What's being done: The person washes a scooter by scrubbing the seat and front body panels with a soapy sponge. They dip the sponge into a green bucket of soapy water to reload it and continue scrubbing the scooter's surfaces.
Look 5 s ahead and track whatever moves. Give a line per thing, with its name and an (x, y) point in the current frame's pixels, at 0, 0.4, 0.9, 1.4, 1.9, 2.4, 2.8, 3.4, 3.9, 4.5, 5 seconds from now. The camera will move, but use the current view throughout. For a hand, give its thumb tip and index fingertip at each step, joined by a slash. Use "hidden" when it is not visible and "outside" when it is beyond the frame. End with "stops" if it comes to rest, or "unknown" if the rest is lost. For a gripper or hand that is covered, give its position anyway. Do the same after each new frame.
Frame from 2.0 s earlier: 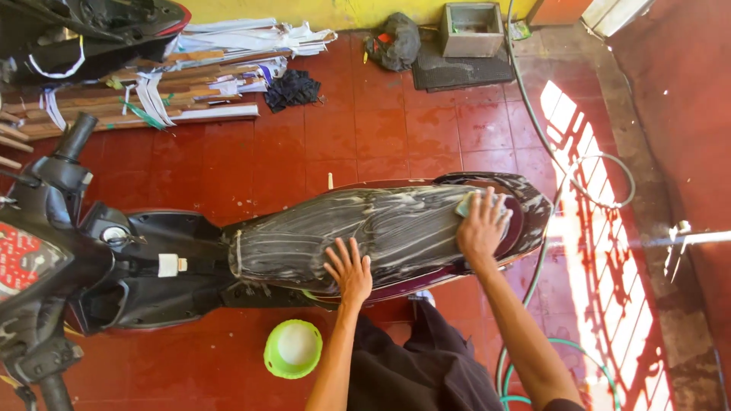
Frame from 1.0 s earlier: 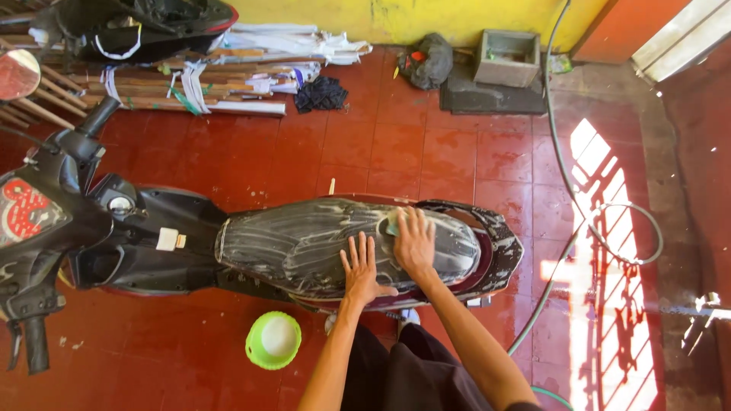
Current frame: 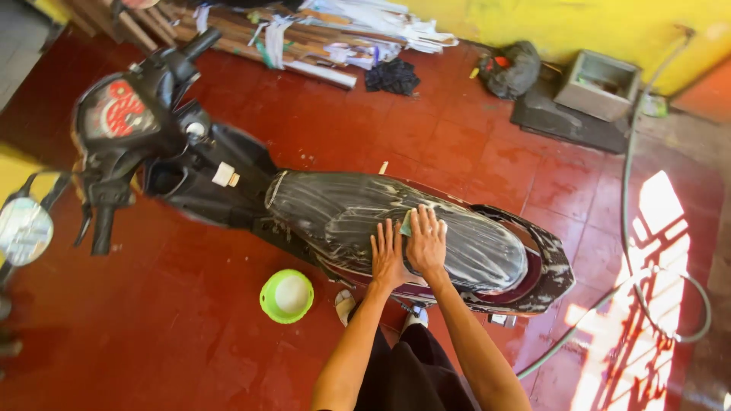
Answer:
green and yellow sponge: (411, 224) (411, 247) (355, 240) (303, 302) (295, 299) (284, 304) (268, 276) (141, 76) (159, 75) (148, 137) (141, 167)
maroon and black scooter: (260, 196) (260, 196) (260, 196) (260, 196) (260, 196) (260, 196) (260, 196) (260, 181) (270, 183) (261, 168) (270, 172)
left hand: (418, 281)/(398, 224) (383, 264)/(358, 236) (300, 290)/(287, 272) (271, 336)/(262, 324) (278, 338)/(273, 323) (264, 332)/(251, 317) (241, 312)/(228, 299) (157, 188)/(130, 175) (170, 191)/(158, 192) (170, 182)/(132, 168) (149, 173)/(146, 159)
right hand: (412, 237)/(413, 209) (417, 263)/(412, 233) (357, 251)/(358, 226) (308, 311)/(300, 292) (296, 306)/(290, 292) (293, 303)/(288, 299) (268, 261)/(264, 263) (140, 92)/(134, 66) (154, 83)/(151, 61) (146, 150)/(135, 135) (137, 179)/(132, 177)

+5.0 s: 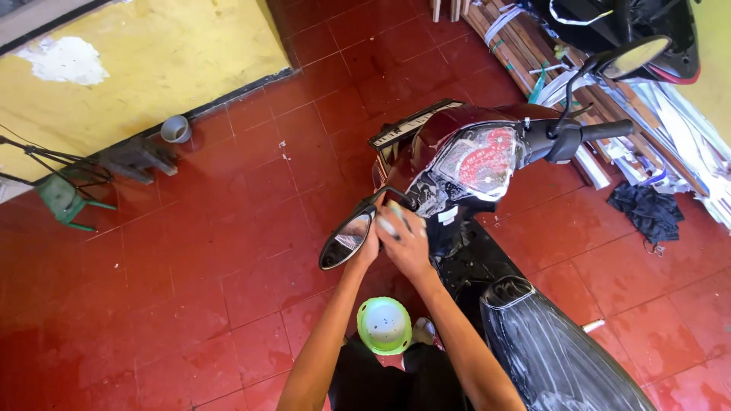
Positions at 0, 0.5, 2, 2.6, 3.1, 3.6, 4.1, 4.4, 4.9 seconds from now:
green and yellow sponge: (392, 219) (397, 220) (417, 166) (492, 132) (480, 150) (454, 190) (419, 223) (392, 249) (411, 232)
left hand: (384, 213)/(388, 192) (386, 213)/(390, 191) (417, 228)/(388, 187) (415, 231)/(398, 188) (418, 226)/(391, 183) (415, 202)/(394, 176) (384, 197)/(396, 175) (393, 195)/(401, 172) (408, 226)/(380, 194)
right hand: (379, 228)/(376, 223) (406, 229)/(391, 215) (403, 170)/(403, 162) (446, 108)/(453, 115) (469, 138)/(475, 116) (438, 188)/(450, 172) (412, 223)/(433, 208) (416, 224)/(413, 218) (433, 206)/(413, 213)

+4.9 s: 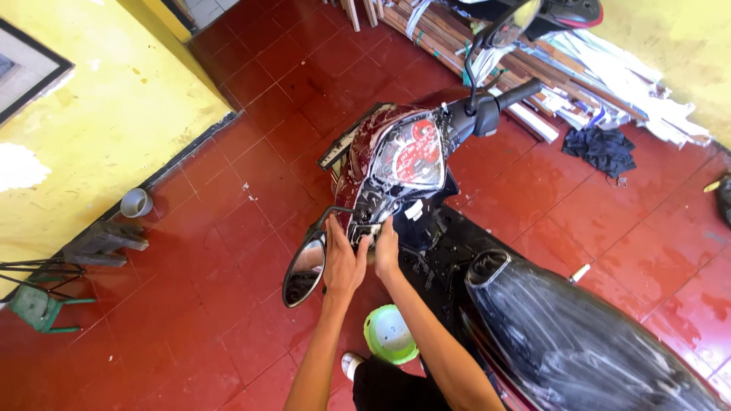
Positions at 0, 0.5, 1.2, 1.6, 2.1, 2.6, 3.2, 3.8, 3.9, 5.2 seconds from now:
green and yellow sponge: (376, 242) (433, 200) (425, 159) (428, 146) (443, 140) (406, 204) (371, 234) (337, 242) (349, 229) (336, 272)
maroon and black scooter: (448, 245) (450, 243) (457, 238) (442, 244) (440, 240) (451, 239) (437, 248) (415, 268) (413, 275) (392, 281)
left hand: (369, 238)/(334, 216) (376, 240)/(329, 214) (378, 244)/(330, 215) (378, 247)/(328, 216) (378, 248)/(327, 217) (374, 248)/(329, 215) (349, 256)/(321, 213) (345, 278)/(315, 254) (346, 286)/(311, 256) (321, 257)/(318, 235)
right hand: (388, 212)/(374, 223) (464, 190)/(454, 177) (420, 154)/(422, 141) (413, 146)/(419, 121) (442, 140)/(440, 123) (430, 189)/(432, 182) (373, 230)/(370, 224) (325, 252)/(320, 237) (332, 234)/(332, 220) (333, 262)/(330, 263)

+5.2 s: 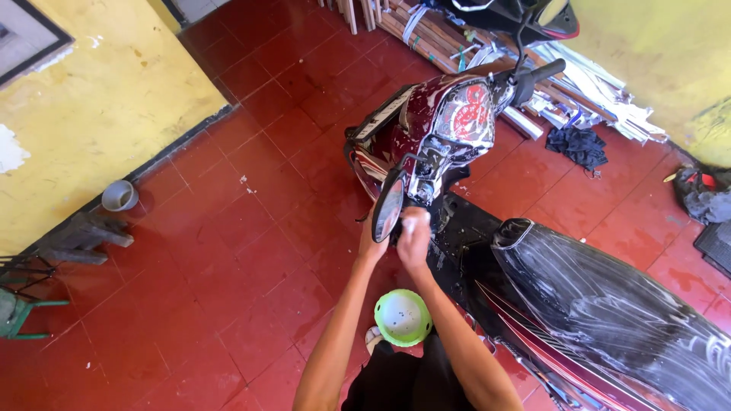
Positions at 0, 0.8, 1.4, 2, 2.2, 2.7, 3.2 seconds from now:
green and yellow sponge: (409, 225) (415, 202) (459, 124) (484, 100) (472, 143) (424, 213) (414, 208)
maroon and black scooter: (466, 228) (468, 230) (471, 237) (483, 211) (491, 216) (470, 224) (451, 251)
left hand: (398, 209)/(391, 191) (404, 238)/(394, 215) (412, 223)/(395, 189) (410, 223)/(393, 186) (407, 224)/(388, 185) (387, 238)/(379, 205) (382, 260)/(378, 228)
right hand: (408, 215)/(402, 217) (413, 207)/(426, 179) (451, 125)/(464, 92) (475, 103)/(486, 82) (461, 145)/(474, 117) (421, 216)/(430, 194) (407, 210)/(424, 197)

